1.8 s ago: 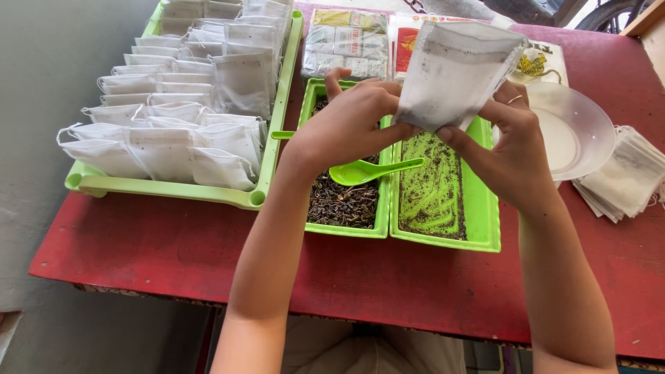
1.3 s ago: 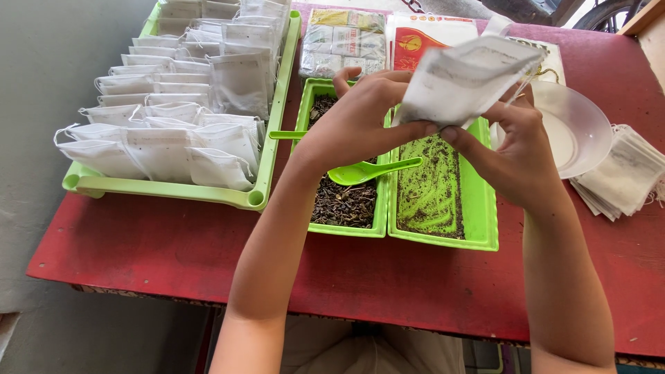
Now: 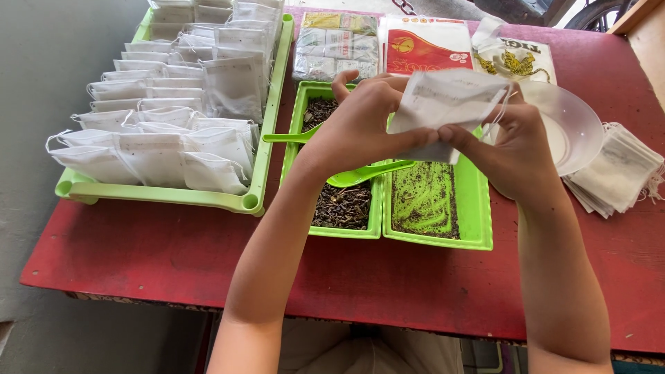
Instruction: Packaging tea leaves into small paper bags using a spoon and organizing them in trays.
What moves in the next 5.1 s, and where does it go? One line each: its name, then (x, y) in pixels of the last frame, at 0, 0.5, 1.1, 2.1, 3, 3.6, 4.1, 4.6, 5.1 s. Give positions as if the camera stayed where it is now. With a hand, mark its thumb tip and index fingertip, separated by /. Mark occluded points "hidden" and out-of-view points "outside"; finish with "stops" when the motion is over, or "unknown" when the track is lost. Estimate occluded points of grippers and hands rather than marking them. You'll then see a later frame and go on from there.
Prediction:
white drawstring tea bag: (445, 112) (450, 111) (439, 136) (423, 132) (381, 114) (377, 109) (375, 114) (364, 117) (329, 109)
green plastic spoon: (364, 173) (364, 173) (364, 173) (364, 173) (364, 173) (366, 151) (360, 168) (354, 179) (399, 139)
left hand: (440, 136)/(407, 143) (437, 156)/(421, 145) (427, 139)/(420, 143) (423, 109)/(424, 113) (365, 162)/(358, 142) (360, 155)/(351, 135) (358, 157)/(347, 140) (348, 153)/(337, 141) (306, 142)/(296, 136)
right hand: (441, 131)/(445, 115) (438, 133)/(443, 111) (449, 123)/(443, 110) (442, 120)/(454, 112) (424, 132)/(426, 111) (399, 147)/(422, 140) (391, 176)/(409, 179) (393, 172)/(403, 186) (446, 131)/(450, 141)

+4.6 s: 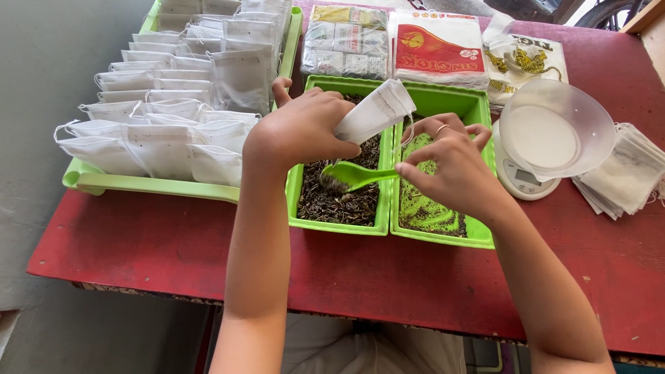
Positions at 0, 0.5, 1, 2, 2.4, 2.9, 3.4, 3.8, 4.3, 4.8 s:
white drawstring tea bag: (374, 113) (339, 104) (373, 125) (346, 112) (353, 104) (422, 111) (432, 122) (441, 118) (444, 83) (460, 93)
green plastic spoon: (363, 176) (411, 136) (446, 108) (438, 81) (364, 170) stops
left hand: (357, 149)/(346, 137) (314, 137)/(304, 131) (353, 160)/(344, 150) (353, 138)/(331, 145) (357, 131)/(345, 112) (424, 136)/(415, 135) (411, 108)/(400, 107) (439, 163)/(430, 120) (434, 150)/(420, 130) (428, 148)/(423, 141)
right hand: (402, 169)/(412, 184) (458, 128)/(461, 139) (520, 102)/(519, 120) (487, 94)/(495, 108) (409, 157)/(415, 169) (426, 124)/(437, 112) (472, 99)/(476, 91) (480, 106)/(487, 93) (449, 129)/(451, 111) (451, 123)/(452, 106)

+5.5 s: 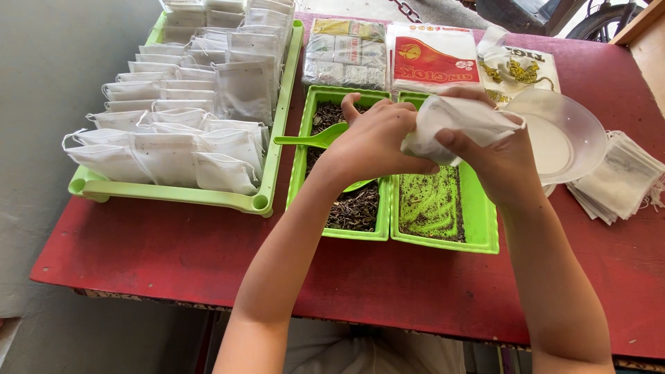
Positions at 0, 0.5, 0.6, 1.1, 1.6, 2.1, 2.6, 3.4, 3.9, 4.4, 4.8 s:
white drawstring tea bag: (457, 127) (441, 112) (441, 108) (437, 111) (438, 101) (519, 79) (576, 102) (554, 107) (554, 107) (554, 109) (568, 105)
left hand: (435, 170)/(417, 145) (433, 150)/(420, 133) (425, 161)/(414, 136) (408, 118)/(405, 115) (411, 110)/(410, 116) (487, 79)/(483, 85) (542, 87)/(543, 96) (520, 86)/(522, 75) (540, 100)/(526, 84) (553, 94)/(539, 88) (552, 91)/(546, 92)
right hand: (435, 137)/(443, 107) (437, 130)/(440, 122) (437, 125)/(440, 122) (441, 121)/(440, 115) (458, 104)/(460, 98) (531, 85)/(544, 81) (597, 113)/(606, 111) (620, 129)/(618, 123) (606, 118)/(603, 116) (583, 107)/(580, 106) (588, 110)/(597, 111)

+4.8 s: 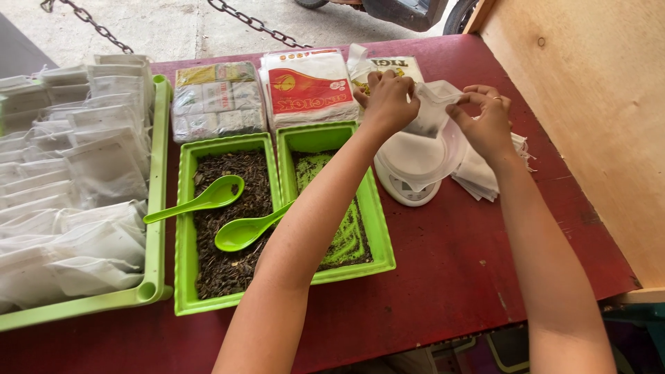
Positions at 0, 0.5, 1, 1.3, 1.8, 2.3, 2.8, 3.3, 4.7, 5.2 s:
white drawstring tea bag: (431, 107) (350, 86) (146, 141) (85, 179) (113, 177) (100, 183) stops
white drawstring tea bag: (478, 166) (478, 166) (478, 166) (478, 166) (478, 166) (478, 166) (478, 166) (478, 166) (488, 157) (509, 137)
left hand: (414, 97)/(412, 98) (322, 80)/(320, 84) (109, 141)/(108, 144) (48, 182)/(53, 186) (77, 177)/(79, 175) (80, 176)/(83, 183) (75, 171)/(67, 156) (136, 144)/(141, 144) (474, 175)/(472, 165) (472, 148)/(495, 129)
right hand: (447, 109)/(455, 107) (376, 81)/(381, 71) (172, 129)/(176, 119) (103, 168)/(113, 163) (140, 161)/(142, 159) (109, 172)/(117, 174) (129, 167)/(144, 156) (195, 142)/(206, 132) (498, 148)/(498, 143) (524, 117)/(525, 112)

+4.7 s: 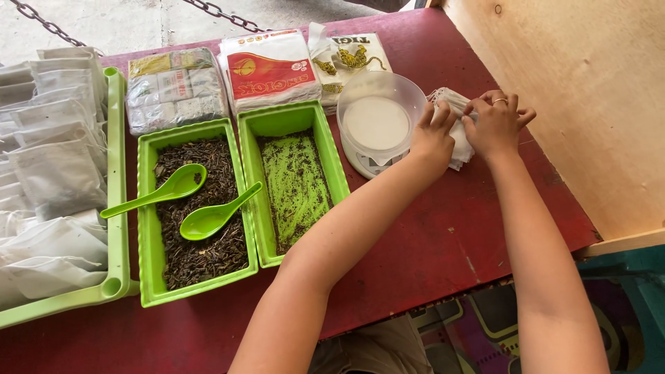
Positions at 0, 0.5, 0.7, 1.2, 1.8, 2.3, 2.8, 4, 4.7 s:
white drawstring tea bag: (457, 127) (474, 104) (443, 72) (206, 152) (172, 179) (188, 186) (162, 172) (182, 190) (173, 190)
left hand: (446, 146)/(444, 137) (441, 119)/(461, 98) (408, 76)/(420, 30) (258, 94)/(251, 85) (229, 133)/(231, 134) (250, 152)/(213, 136) (225, 137)/(219, 142) (235, 149)/(234, 151) (234, 160)/(230, 139)
right hand: (469, 119)/(469, 114) (489, 83)/(489, 78) (484, 48)/(479, 43) (273, 81)/(275, 86) (242, 133)/(241, 131) (245, 139)/(266, 137) (253, 144)/(237, 123) (252, 142)/(243, 127) (256, 132)/(257, 128)

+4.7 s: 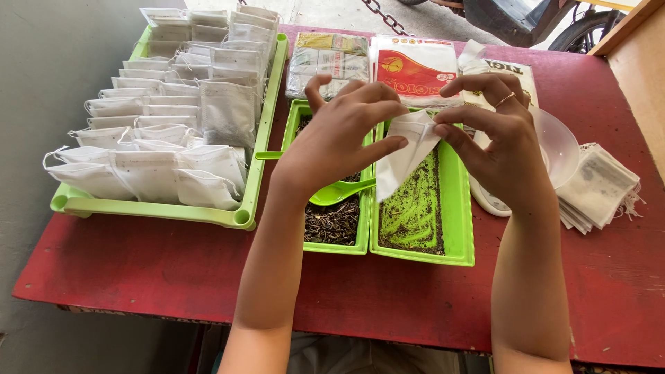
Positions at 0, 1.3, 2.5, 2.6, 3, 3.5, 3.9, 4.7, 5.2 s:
green plastic spoon: (344, 190) (344, 190) (344, 190) (344, 190) (341, 189) (351, 172) (333, 185) (342, 201) (347, 163)
white drawstring tea bag: (405, 151) (428, 110) (422, 129) (420, 136) (339, 115) (307, 137) (316, 143) (323, 147) (318, 144)
left hand: (407, 142)/(406, 123) (414, 120)/(401, 127) (429, 182)/(424, 109) (423, 179)/(421, 141) (334, 139)/(326, 115) (287, 161)/(287, 144) (296, 164)/(295, 151) (296, 169)/(296, 165) (285, 166)/(292, 162)
right hand: (434, 124)/(437, 121) (426, 124)/(429, 105) (447, 129)/(459, 103) (435, 136)/(445, 112) (380, 176)/(382, 158) (382, 166)/(386, 160) (348, 186)/(352, 181) (359, 209)/(358, 204) (361, 159)/(373, 160)

